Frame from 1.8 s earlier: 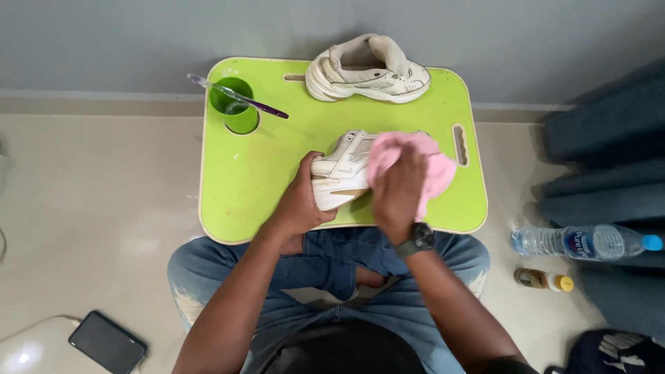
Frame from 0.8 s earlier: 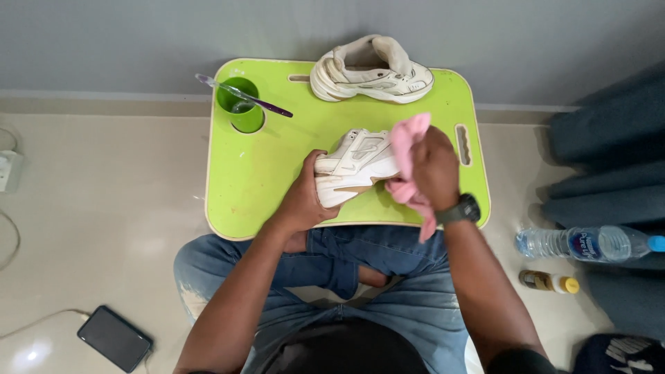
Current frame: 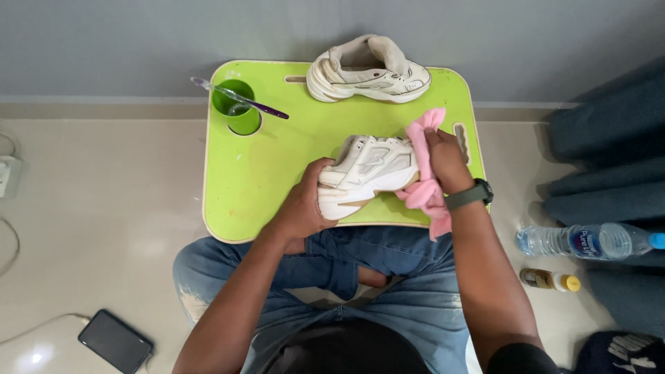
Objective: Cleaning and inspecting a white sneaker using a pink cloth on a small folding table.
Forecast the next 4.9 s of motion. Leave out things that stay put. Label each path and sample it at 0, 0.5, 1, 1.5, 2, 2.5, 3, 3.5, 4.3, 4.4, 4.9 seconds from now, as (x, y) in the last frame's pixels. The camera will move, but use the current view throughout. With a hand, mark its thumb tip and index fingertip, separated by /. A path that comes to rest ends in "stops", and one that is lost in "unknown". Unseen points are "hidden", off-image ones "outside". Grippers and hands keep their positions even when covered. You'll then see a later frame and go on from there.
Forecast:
pink cloth: (426, 175) (423, 181) (414, 179) (409, 179) (411, 180) (411, 182) (415, 185) (415, 187) (410, 187) (411, 188) (419, 189)
left hand: (340, 217)/(331, 159) (348, 235)/(311, 148) (343, 217)/(329, 162) stops
right hand: (420, 128)/(418, 137) (431, 152)/(431, 140) (410, 160)/(423, 131) (419, 142)/(413, 143) (421, 142)/(414, 143) (408, 148)/(405, 130) (413, 166)/(403, 136) (417, 171)/(405, 138) (419, 144)/(412, 143) (427, 145)/(416, 150) (433, 142)/(420, 133)

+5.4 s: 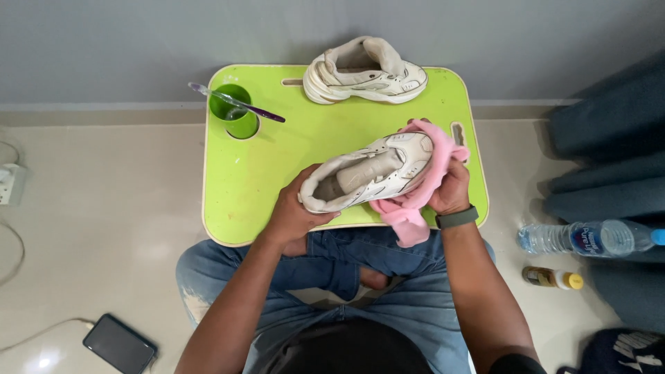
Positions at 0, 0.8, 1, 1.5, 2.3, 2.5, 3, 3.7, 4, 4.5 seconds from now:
white sneaker: (367, 171) (368, 172) (368, 173) (369, 173) (360, 169) stops
pink cloth: (427, 184) (429, 184) (432, 184) (435, 185) (414, 178) (411, 179) (411, 175) stops
right hand: (441, 148)/(423, 120) (443, 134)/(419, 121) (453, 142)/(425, 121) (461, 146)/(428, 118) (422, 149)/(423, 120) (408, 168)/(425, 132) (410, 168)/(427, 127) (416, 144)/(424, 116) (400, 167)/(429, 119) (407, 167)/(428, 125)

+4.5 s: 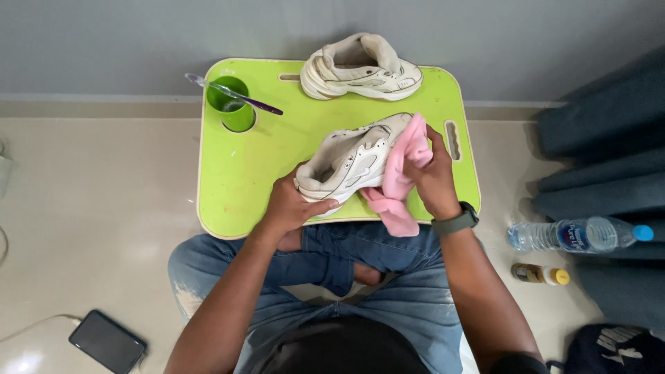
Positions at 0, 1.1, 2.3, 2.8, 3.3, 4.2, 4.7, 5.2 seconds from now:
pink cloth: (402, 169) (354, 191) (367, 188) (358, 190) (354, 190) (402, 163) (396, 164) (396, 164)
left hand: (334, 205)/(320, 165) (329, 183)/(318, 162) (331, 179)/(318, 165) (329, 179)/(317, 164) (328, 177)/(317, 168) (329, 173)/(317, 174) (323, 169)/(314, 175) (325, 166)/(316, 176)
right hand: (402, 162)/(423, 121) (353, 190)/(354, 166) (372, 193)/(374, 166) (344, 206)/(354, 161) (343, 199)/(351, 165) (363, 193)/(376, 166) (360, 183)/(374, 148) (376, 181)/(390, 147)

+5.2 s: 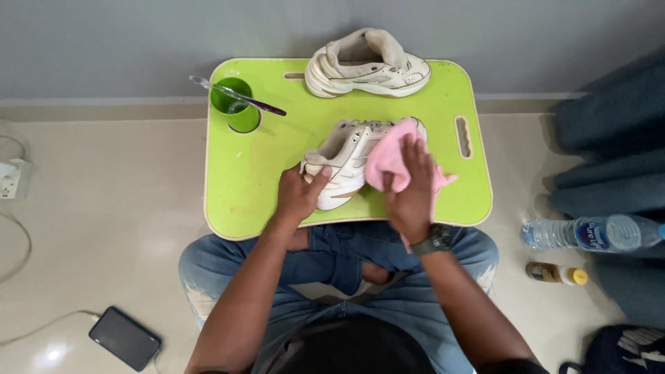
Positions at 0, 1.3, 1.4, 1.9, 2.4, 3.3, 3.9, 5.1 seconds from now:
white sneaker: (355, 159) (357, 150) (356, 153) (353, 153) (355, 152) (363, 147) (365, 148) (361, 156)
pink cloth: (402, 164) (394, 179) (400, 170) (402, 154) (394, 161) (384, 192) (364, 197) (415, 197)
left hand: (329, 168)/(321, 178) (327, 162)/(323, 176) (328, 161)/(324, 175) (325, 161)/(322, 175) (328, 160)/(324, 178) (325, 157)/(323, 178) (326, 160)/(319, 182) (327, 178)/(317, 147)
right hand: (382, 181)/(396, 147) (366, 203)/(363, 165) (386, 186)/(388, 148) (378, 159)/(396, 127) (384, 176)/(379, 140) (355, 215)/(352, 179) (336, 225)/(328, 190) (413, 189)/(425, 184)

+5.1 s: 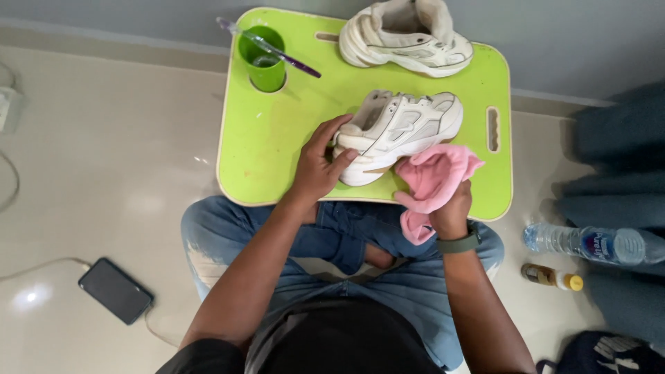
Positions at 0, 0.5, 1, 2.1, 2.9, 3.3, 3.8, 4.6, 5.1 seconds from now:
white sneaker: (396, 133) (400, 140) (405, 135) (397, 119) (397, 122) (387, 124) (385, 130) (377, 134) (378, 133)
pink cloth: (433, 184) (425, 192) (428, 192) (388, 157) (390, 170) (402, 158) (423, 145) (412, 135) (415, 139)
left hand: (356, 152)/(349, 116) (371, 206)/(350, 121) (364, 194)/(351, 124) (368, 194)/(351, 129) (366, 193)/(350, 131) (369, 189)/(351, 127) stops
right hand: (432, 176)/(446, 172) (418, 184)/(431, 170) (443, 183)/(448, 171) (364, 202)/(348, 178) (377, 199)/(352, 179) (395, 173)/(384, 143) (426, 135)/(430, 104) (405, 136)/(413, 103) (409, 125)/(426, 93)

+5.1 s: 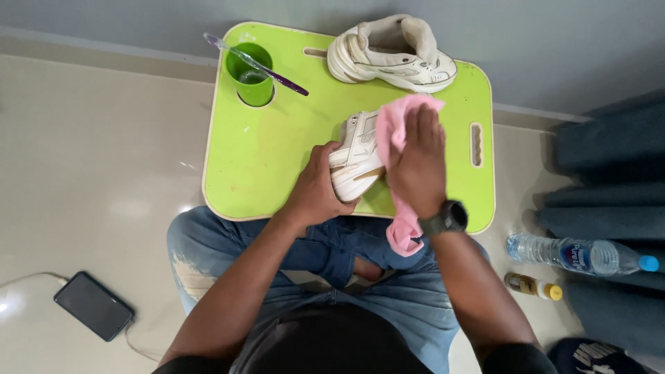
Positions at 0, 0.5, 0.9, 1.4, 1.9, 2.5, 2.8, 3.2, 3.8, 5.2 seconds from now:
right hand: (396, 140)/(413, 109) (400, 138)/(416, 105) (403, 131)/(417, 101) (391, 132)/(403, 106) (401, 123)/(411, 100) (403, 132)/(421, 104) (414, 97)/(424, 96) (417, 101)/(423, 99) (407, 96)/(415, 97) (389, 123)/(396, 106)

